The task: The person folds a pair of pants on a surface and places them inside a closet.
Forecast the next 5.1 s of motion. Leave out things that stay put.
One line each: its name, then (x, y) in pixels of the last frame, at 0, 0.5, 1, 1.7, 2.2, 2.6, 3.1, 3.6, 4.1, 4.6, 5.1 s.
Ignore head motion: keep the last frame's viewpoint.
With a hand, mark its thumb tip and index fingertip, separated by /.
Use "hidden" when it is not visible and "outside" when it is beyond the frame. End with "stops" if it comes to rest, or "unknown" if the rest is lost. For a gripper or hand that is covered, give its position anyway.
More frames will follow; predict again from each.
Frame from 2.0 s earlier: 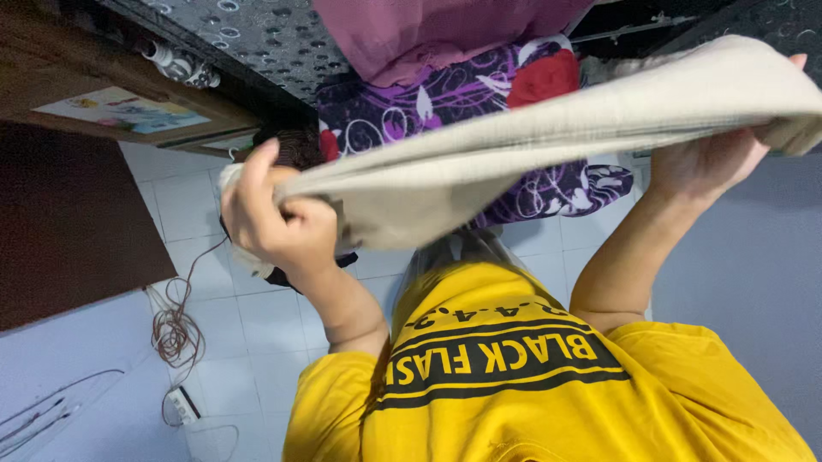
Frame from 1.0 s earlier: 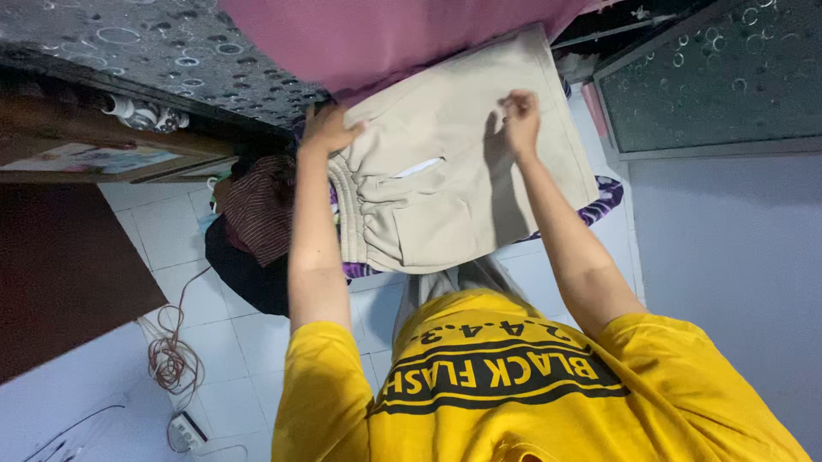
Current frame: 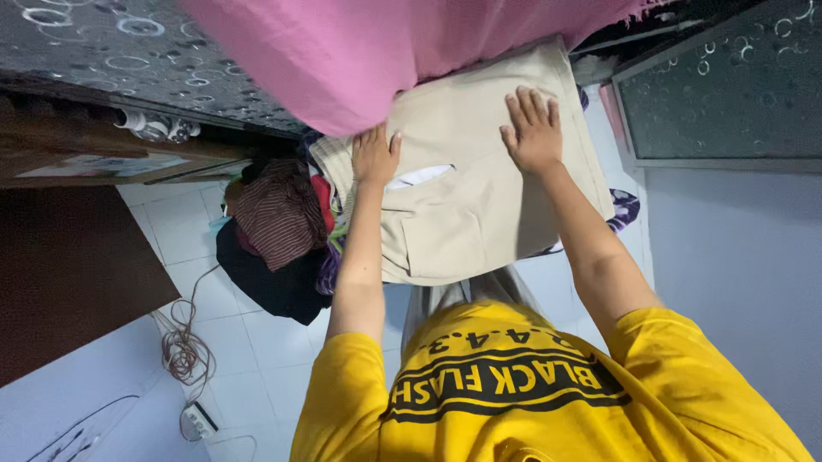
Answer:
beige pants: (462, 173) (462, 173) (462, 173) (462, 174) (467, 170) (475, 167) (489, 151) stops
left hand: (398, 135)/(377, 117) (385, 143)/(362, 119) (389, 143)/(368, 121) (424, 191)/(421, 186) (410, 163)/(405, 162) (414, 188)/(409, 174) (416, 208)/(394, 184) (411, 206)/(395, 182) (486, 178)/(482, 148) (445, 123)/(430, 100) (413, 116)/(394, 93)
right hand: (503, 129)/(511, 96) (417, 151)/(421, 114) (494, 100)/(508, 69) (483, 195)/(486, 170) (461, 205)/(467, 176) (446, 203)/(454, 171) (432, 235)/(425, 208) (569, 183)/(600, 158) (520, 173)/(521, 139) (523, 99)/(529, 62) (440, 135)/(440, 100)

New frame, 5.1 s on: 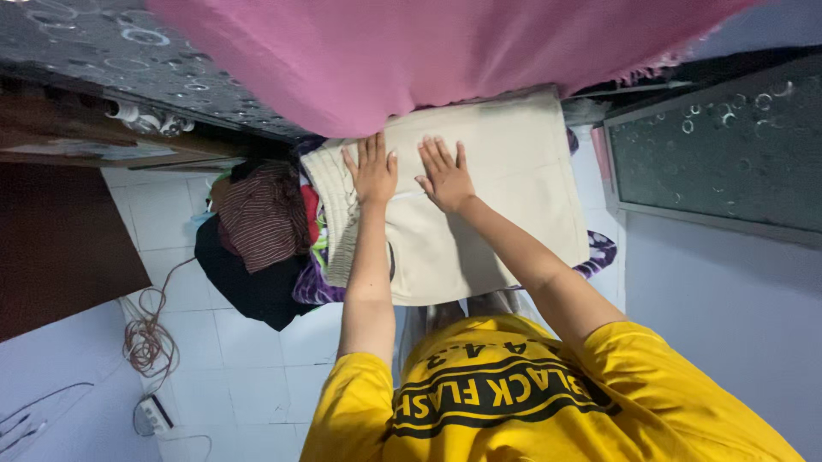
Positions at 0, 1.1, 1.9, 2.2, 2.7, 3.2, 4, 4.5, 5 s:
left hand: (394, 155)/(378, 130) (354, 162)/(341, 139) (401, 227)/(388, 200) (411, 225)/(401, 204) (418, 240)/(409, 213) (427, 239)/(420, 210) (405, 236)/(387, 216) (398, 245)/(395, 237) (402, 244)/(399, 237)
right hand: (418, 178)/(422, 144) (387, 180)/(384, 153) (455, 225)/(470, 195) (417, 264)/(413, 233) (487, 242)/(496, 214) (502, 231)/(524, 204) (543, 220)/(571, 196) (417, 256)/(415, 226) (510, 222)/(517, 197)

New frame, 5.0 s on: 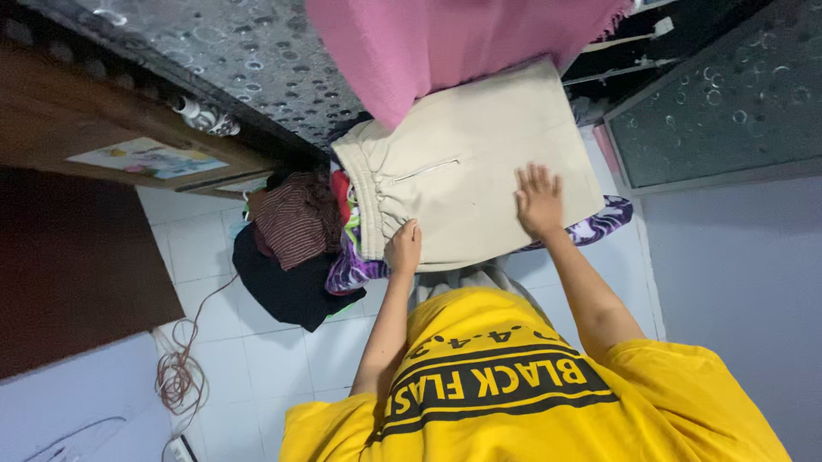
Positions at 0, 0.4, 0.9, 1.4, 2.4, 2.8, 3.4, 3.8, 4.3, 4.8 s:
beige pants: (469, 167) (469, 167) (469, 167) (469, 167) (469, 167) (469, 167) (467, 162) (470, 159) (467, 150) (469, 149)
left hand: (417, 226)/(413, 220) (463, 210)/(459, 187) (484, 192)/(472, 165) (479, 193)/(469, 165) (421, 222)/(413, 198) (419, 217)/(409, 196) (486, 258)/(489, 213) (459, 247)/(469, 214) (394, 199)/(394, 188) (439, 225)/(444, 195)
right hand: (516, 193)/(520, 168) (511, 194)/(518, 166) (505, 141)/(512, 108) (503, 160)/(512, 128) (449, 224)/(453, 194) (502, 210)/(511, 183) (556, 183)/(590, 166) (570, 177)/(587, 176) (584, 141)/(573, 136) (505, 212)/(502, 170)

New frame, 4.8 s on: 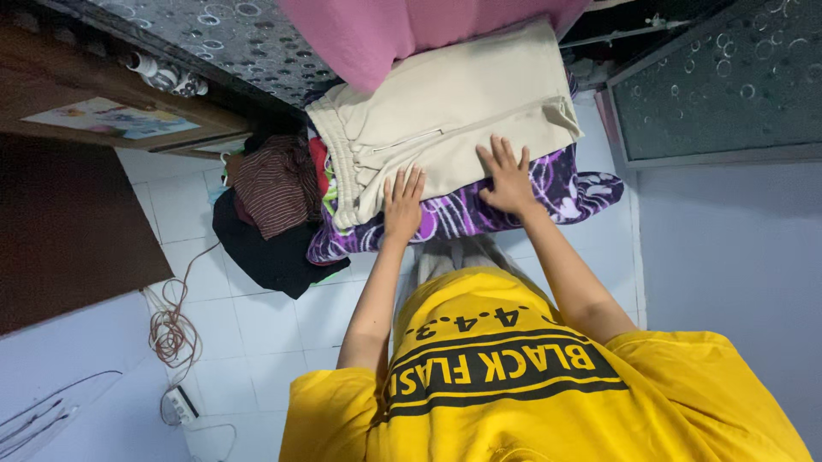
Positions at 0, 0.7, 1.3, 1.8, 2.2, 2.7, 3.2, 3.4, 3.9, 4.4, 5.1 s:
beige pants: (443, 122) (445, 148) (447, 162) (445, 160) (443, 154) (446, 162) (424, 162) (407, 165) (398, 165) (378, 178) (372, 175)
left hand: (417, 201)/(423, 170) (369, 217)/(389, 188) (394, 223)/(383, 203) (377, 198)/(373, 193) (371, 184)/(366, 183) (469, 196)/(466, 166) (468, 194)/(463, 165) (456, 207)/(447, 179) (458, 213)/(450, 190) (443, 230)/(440, 214) (409, 255)/(407, 254)
right hand: (486, 190)/(485, 145) (500, 192)/(481, 172) (526, 164)/(534, 142) (548, 147)/(558, 157) (550, 140)/(567, 143) (549, 147)/(562, 144) (493, 154)/(490, 128) (455, 159)/(455, 118) (381, 202)/(389, 142) (334, 232)/(340, 176) (348, 220)/(339, 215)

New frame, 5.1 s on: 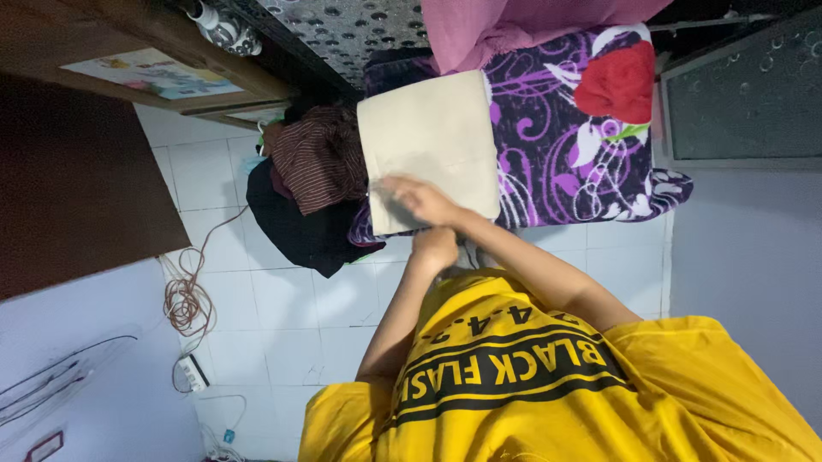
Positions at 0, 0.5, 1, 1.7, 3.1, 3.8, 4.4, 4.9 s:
beige pants: (428, 151) (425, 152) (425, 152) (426, 158) (499, 117) stops
left hand: (450, 238)/(447, 237) (439, 175)/(421, 147) (496, 220)/(487, 184) (411, 147)/(386, 121) (491, 118)/(469, 86) (481, 120)/(464, 87) (451, 154)/(426, 140) (442, 172)/(428, 167)
right hand: (399, 197)/(388, 191) (448, 177)/(449, 146) (438, 122)/(432, 89) (454, 114)/(487, 80) (518, 92)/(531, 58) (517, 138)/(526, 110) (543, 184)/(544, 169) (527, 191)/(516, 199)

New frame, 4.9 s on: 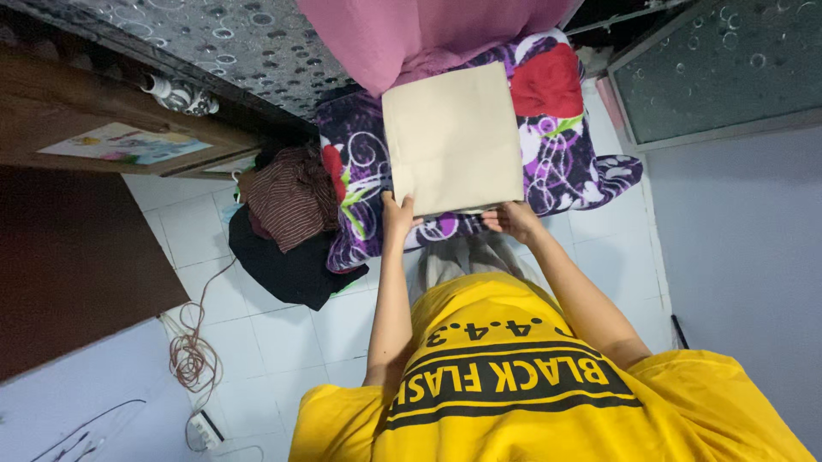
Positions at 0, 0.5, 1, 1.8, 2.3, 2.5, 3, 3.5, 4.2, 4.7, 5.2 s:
left hand: (410, 196)/(397, 193) (414, 191)/(409, 185) (410, 204)/(403, 202) (446, 184)/(418, 157) (439, 170)/(415, 144) (439, 131)/(415, 107) (402, 98)/(394, 96) (397, 105)/(383, 92) (417, 113)/(399, 96) (427, 141)/(403, 116) (430, 184)/(407, 160)
right hand: (496, 200)/(488, 210) (484, 182)/(471, 185) (479, 171)/(482, 156) (469, 183)/(479, 149) (475, 100)/(485, 69) (489, 80)/(494, 68) (484, 60)/(498, 71) (477, 90)/(480, 66) (440, 172)/(445, 138) (473, 190)/(475, 162) (482, 159)/(496, 128)

